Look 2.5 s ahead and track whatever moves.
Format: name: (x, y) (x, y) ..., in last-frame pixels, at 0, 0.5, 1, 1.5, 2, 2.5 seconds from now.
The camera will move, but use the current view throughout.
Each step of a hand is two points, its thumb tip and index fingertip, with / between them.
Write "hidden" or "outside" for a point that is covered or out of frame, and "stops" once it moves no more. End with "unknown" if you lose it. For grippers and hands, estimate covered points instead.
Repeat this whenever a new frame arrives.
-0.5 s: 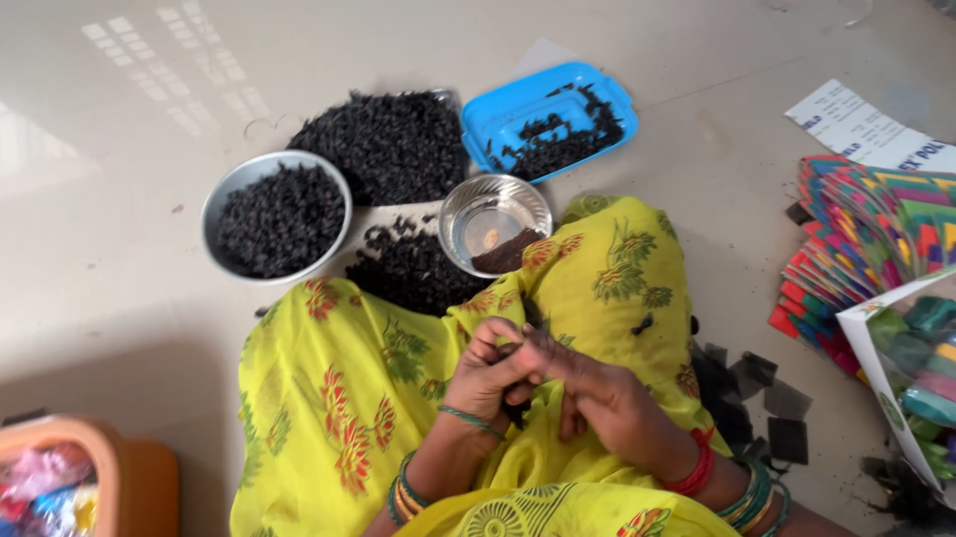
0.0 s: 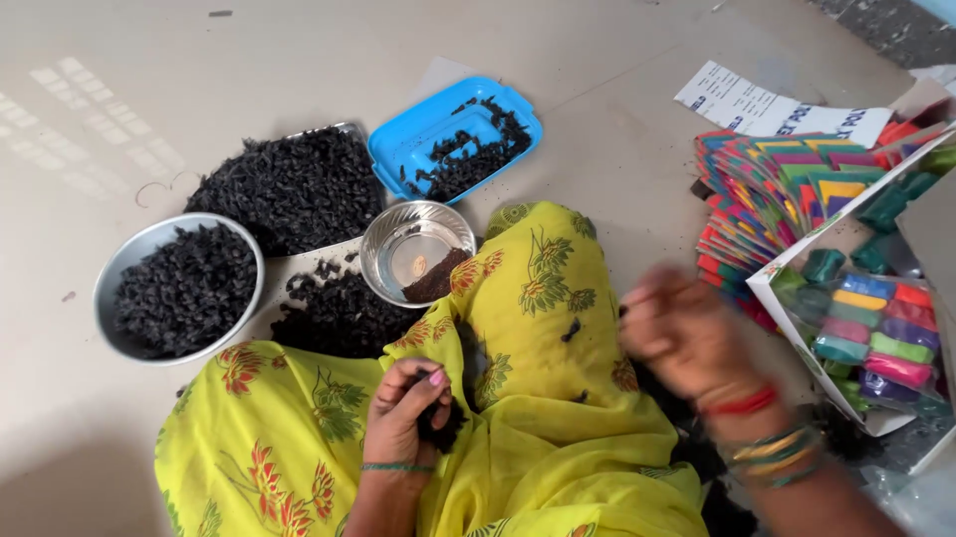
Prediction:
bunch of black fabric pieces: (438, 419) (483, 426) (459, 421) (462, 422) (445, 401) (441, 394)
small twisted black fabric piece: (571, 328) (571, 328) (562, 300) (501, 391) hidden hidden
left hand: (436, 378)/(433, 371) (514, 438)/(513, 432) (469, 380)/(470, 377) (492, 401)/(492, 398) (470, 378)/(468, 373) (473, 381)/(468, 381)
right hand: (659, 312)/(650, 297) (647, 282)/(634, 270) (573, 310)/(563, 301) (504, 396)/(495, 374) (539, 364)/(535, 368) (543, 361)/(530, 363)

